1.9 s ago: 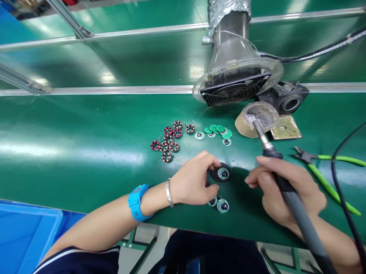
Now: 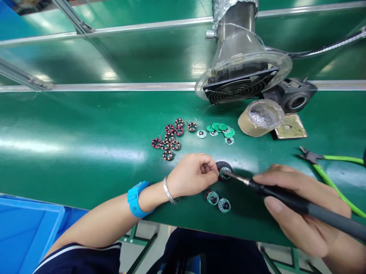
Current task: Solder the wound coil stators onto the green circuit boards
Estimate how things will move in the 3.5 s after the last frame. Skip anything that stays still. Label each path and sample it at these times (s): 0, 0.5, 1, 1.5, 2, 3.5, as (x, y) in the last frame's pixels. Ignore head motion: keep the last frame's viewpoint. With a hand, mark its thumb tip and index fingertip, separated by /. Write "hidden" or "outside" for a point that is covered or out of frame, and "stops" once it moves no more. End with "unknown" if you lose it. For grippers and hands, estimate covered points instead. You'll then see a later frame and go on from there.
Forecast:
soldering iron: (295, 202) (293, 203) (292, 204) (296, 202) (270, 192) (251, 187)
left hand: (214, 176)/(216, 178) (215, 175)/(216, 178) (214, 176)/(215, 179) (215, 175)/(215, 178) (216, 175)/(217, 177) (219, 180)/(226, 179)
right hand: (269, 193)/(257, 182) (266, 193)/(255, 186) (263, 193)/(253, 186) (270, 192)/(260, 181) (243, 173)/(242, 163) (229, 180)/(225, 168)

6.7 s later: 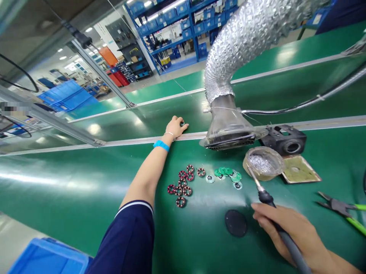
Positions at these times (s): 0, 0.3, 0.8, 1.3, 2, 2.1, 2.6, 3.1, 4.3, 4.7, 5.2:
soldering iron: (277, 225) (275, 222) (287, 237) (297, 241) (274, 249) (272, 245) (270, 245) (260, 234) (270, 240) (275, 237) (284, 258)
stator with green circuit board: (182, 123) (163, 143) stops
stator with green circuit board: (173, 174) (159, 151) stops
red wound coil stator: hidden hidden hidden hidden (222, 215) (232, 218) (239, 229) (238, 223) (240, 225) (240, 226) (241, 228)
round green circuit board: hidden hidden hidden hidden hidden hidden hidden (227, 194) (227, 194) (224, 201) (233, 210)
pile of green circuit boards: (228, 174) (228, 174) (228, 174) (220, 182) (216, 181) stops
left hand: (188, 125)/(184, 124) (186, 134)/(182, 126) (219, 191)/(215, 167) (219, 196)/(228, 179) (226, 225)/(227, 212) (237, 230)/(236, 215) (237, 231)/(244, 224) (223, 223)/(225, 230) (223, 204)/(227, 204) (225, 205)/(225, 195) (237, 218)/(230, 207)
right hand: (262, 218)/(253, 210) (261, 217)/(254, 213) (263, 219)/(259, 214) (270, 222)/(268, 217) (253, 241)/(249, 229) (255, 241)/(248, 226) (257, 237)/(246, 222) (242, 227)/(236, 215) (251, 234)/(242, 219) (256, 229)/(248, 216) (248, 238)/(247, 231)

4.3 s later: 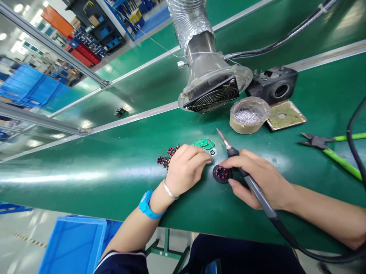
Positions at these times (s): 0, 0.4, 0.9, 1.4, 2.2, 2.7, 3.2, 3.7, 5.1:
soldering iron: (248, 179) (252, 176) (256, 188) (242, 182) (244, 188) (269, 206) (270, 209) (266, 207) (252, 184)
round green circuit board: (213, 152) (211, 158) (216, 162) (221, 173) stops
left hand: (208, 160)/(212, 159) (212, 162)/(212, 153) (219, 167)/(213, 160) (212, 172)/(213, 172) (214, 174)/(215, 174) stops
right hand: (233, 178)/(223, 167) (236, 173)/(229, 164) (229, 181)/(225, 174) (225, 179)/(217, 170) (230, 179)/(218, 176) (253, 194)/(230, 177) (247, 194)/(234, 188) (248, 196)/(236, 191) (234, 174)/(222, 167)

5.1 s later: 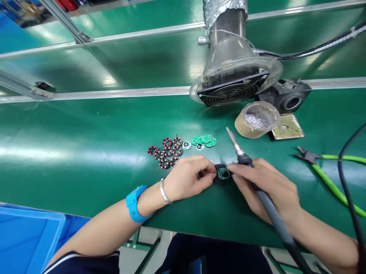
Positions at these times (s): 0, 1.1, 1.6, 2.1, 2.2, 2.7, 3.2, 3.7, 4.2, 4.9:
soldering iron: (260, 192) (253, 195) (290, 210) (287, 209) (290, 210) (289, 203) (253, 187) (251, 189) (249, 192) (289, 208)
left hand: (212, 176)/(215, 176) (213, 179)/(213, 177) (214, 177)/(213, 178) (212, 177)/(213, 178) (212, 177)/(213, 179) (211, 179)/(213, 176) (222, 182)/(226, 171) (219, 178)/(217, 178) (217, 178)/(216, 178) (210, 180)/(213, 181)
right hand: (238, 178)/(230, 169) (237, 181)/(224, 174) (263, 200)/(253, 192) (262, 198)/(251, 192) (264, 199)/(254, 191) (261, 190)/(253, 177) (230, 177)/(225, 168) (227, 180)/(224, 170) (232, 181)/(224, 176) (267, 199)/(252, 184)

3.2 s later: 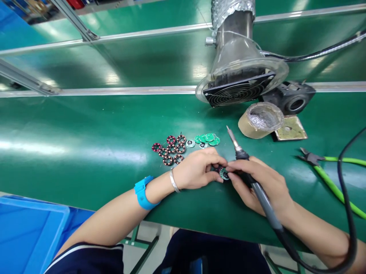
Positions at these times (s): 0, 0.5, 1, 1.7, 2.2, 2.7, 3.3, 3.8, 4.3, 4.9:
soldering iron: (256, 185) (254, 187) (252, 189) (292, 204) (288, 206) (288, 206) (293, 200) (252, 190) (250, 186) (263, 185)
red wound coil stator: (224, 174) (226, 173) (226, 173) (225, 174) (226, 174) (226, 173) (226, 174) (224, 173) (222, 172) (236, 175)
round green circuit board: (224, 174) (227, 172) (227, 172) (226, 173) (227, 172) (227, 172) (227, 173) (225, 173) (225, 173) (237, 174)
left hand: (225, 180)/(229, 169) (222, 176)/(220, 175) (220, 176)/(219, 176) (213, 178)/(215, 179) (214, 178)/(215, 179) (214, 177)/(215, 179) (215, 177)/(216, 179) (216, 177)/(217, 175) (222, 180)/(220, 165) (224, 177)/(226, 175)
right hand: (233, 175)/(229, 166) (230, 178)/(228, 167) (235, 179)/(228, 173) (271, 196)/(256, 180) (266, 198)/(252, 189) (268, 199)/(254, 191) (274, 195)/(263, 180) (231, 179)/(227, 171) (231, 178)/(226, 170) (240, 179)/(238, 168)

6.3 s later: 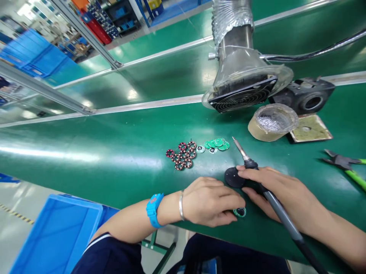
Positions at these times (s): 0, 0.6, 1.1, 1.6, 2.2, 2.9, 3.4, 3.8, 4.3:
soldering iron: (266, 193) (266, 192) (264, 189) (265, 185) (264, 186) (267, 196) (269, 189) (267, 188) (266, 188)
copper wound coil stator: (188, 164) (185, 163) (219, 172) (237, 178) (239, 177) (236, 176) (235, 177) (238, 179) (236, 177)
left hand: (236, 218)/(241, 207) (190, 170)/(185, 161) (221, 179)/(226, 167) (242, 190)/(243, 180) (238, 189)/(234, 178) (231, 183)/(231, 187) (233, 187)/(238, 174) (232, 182)/(243, 172) (233, 187)/(238, 172)
right hand: (250, 187)/(239, 174) (247, 188)/(239, 174) (248, 183)/(239, 173) (251, 183)/(243, 169) (250, 182)/(241, 168) (249, 186)/(240, 177) (246, 184)/(241, 167) (246, 182)/(240, 165) (243, 183)/(238, 166)

